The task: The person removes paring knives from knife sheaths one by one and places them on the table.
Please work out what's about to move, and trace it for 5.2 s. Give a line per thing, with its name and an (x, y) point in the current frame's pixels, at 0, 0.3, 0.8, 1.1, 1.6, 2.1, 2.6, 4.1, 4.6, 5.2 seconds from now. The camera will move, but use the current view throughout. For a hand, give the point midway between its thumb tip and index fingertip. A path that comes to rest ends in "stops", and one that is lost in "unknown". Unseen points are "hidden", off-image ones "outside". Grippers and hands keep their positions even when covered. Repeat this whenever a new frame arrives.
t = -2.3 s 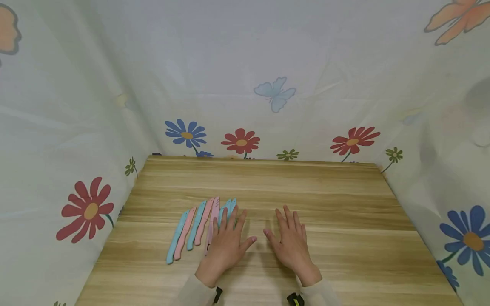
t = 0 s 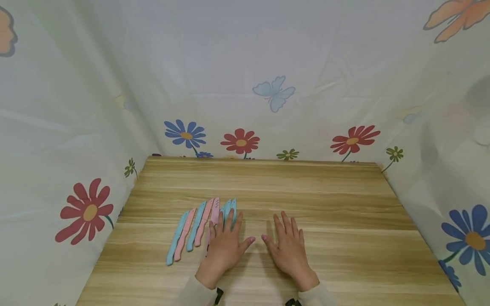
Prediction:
light blue paring knife: hidden hidden hidden hidden hidden (234, 226) (235, 236) (242, 238) (249, 242) (255, 248)
light blue knife sheath: (234, 206) (234, 206) (234, 206) (234, 206) (234, 206) (234, 206) (235, 211) (240, 218) (248, 218) (255, 221)

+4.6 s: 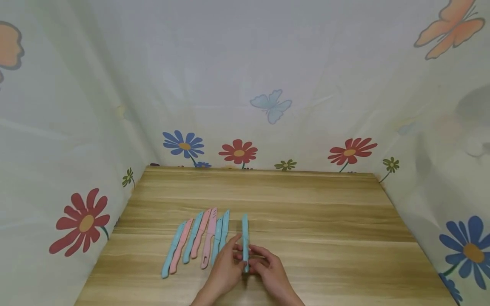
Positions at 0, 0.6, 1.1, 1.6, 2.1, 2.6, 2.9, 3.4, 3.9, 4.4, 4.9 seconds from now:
light blue paring knife: (246, 252) (253, 259) (257, 261) (258, 262) (259, 262) (259, 263) (259, 262) (259, 261) (260, 264) stops
light blue knife sheath: (245, 228) (252, 231) (258, 234) (258, 235) (259, 235) (259, 235) (259, 234) (259, 233) (259, 235) (262, 236) (265, 235)
left hand: (247, 245) (255, 254) (260, 257) (261, 258) (262, 258) (262, 258) (262, 258) (263, 257) (263, 259) (264, 261) (267, 263)
right hand: (253, 249) (258, 254) (263, 255) (263, 258) (263, 257) (263, 257) (263, 257) (263, 256) (265, 251) (267, 238) (268, 236)

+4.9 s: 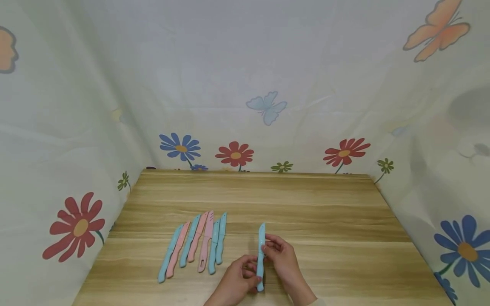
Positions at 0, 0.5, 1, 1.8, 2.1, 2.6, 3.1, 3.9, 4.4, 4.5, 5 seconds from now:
light blue paring knife: (260, 266) (260, 265) (260, 266) (260, 265) (261, 265) (261, 265) (262, 267) (262, 269) (260, 261) (261, 258) (264, 245)
light blue knife sheath: (262, 237) (261, 236) (261, 235) (261, 230) (262, 227) (261, 225) (263, 222) (270, 218) (272, 221) (274, 221) (275, 224)
left hand: (264, 266) (264, 266) (264, 267) (264, 267) (264, 267) (264, 268) (265, 269) (265, 272) (264, 264) (264, 261) (267, 248)
right hand: (266, 238) (265, 236) (266, 235) (266, 230) (266, 227) (266, 225) (267, 222) (274, 218) (277, 221) (278, 222) (280, 224)

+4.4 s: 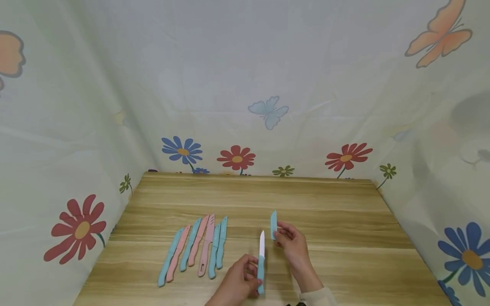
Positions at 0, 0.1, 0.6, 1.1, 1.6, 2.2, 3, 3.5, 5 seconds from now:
light blue paring knife: (261, 266) (261, 263) (264, 249) (269, 241) (271, 237) (274, 234) (278, 229) stops
light blue knife sheath: (273, 225) (275, 226) (276, 228) (280, 231) (284, 232) stops
left hand: (264, 269) (265, 266) (268, 252) (272, 243) (274, 239) (277, 235) (281, 235) stops
right hand: (278, 225) (279, 226) (281, 228) (284, 231) (288, 233) (290, 233) stops

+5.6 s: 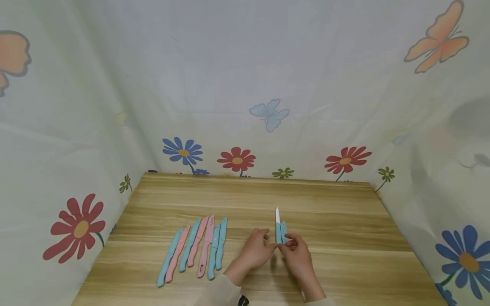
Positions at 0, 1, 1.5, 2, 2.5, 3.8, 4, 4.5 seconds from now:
light blue paring knife: (220, 247) (220, 247) (220, 247) (220, 247) (224, 246) (227, 251) (228, 252) (231, 252)
left hand: (276, 234) (253, 243) (242, 247) (236, 250) stops
right hand: (285, 236) (259, 244) (248, 250) (239, 255) (236, 258) (238, 258) (238, 258) (241, 256)

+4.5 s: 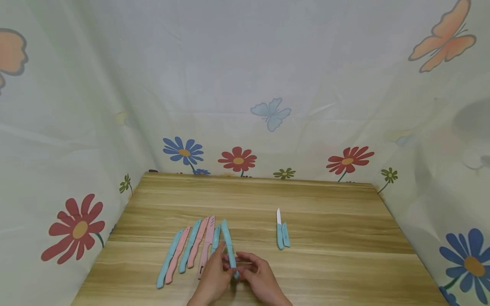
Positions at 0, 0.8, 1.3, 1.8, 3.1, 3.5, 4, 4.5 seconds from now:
light blue paring knife: (231, 254) (241, 257) (246, 259) (252, 261) (252, 263) stops
light blue knife sheath: (226, 232) (238, 232) (246, 233) (251, 234) (253, 236) stops
left hand: (234, 251) (246, 256) (251, 257) (257, 258) (257, 262) stops
right hand: (242, 257) (248, 257) (254, 256) (259, 255) (260, 241) stops

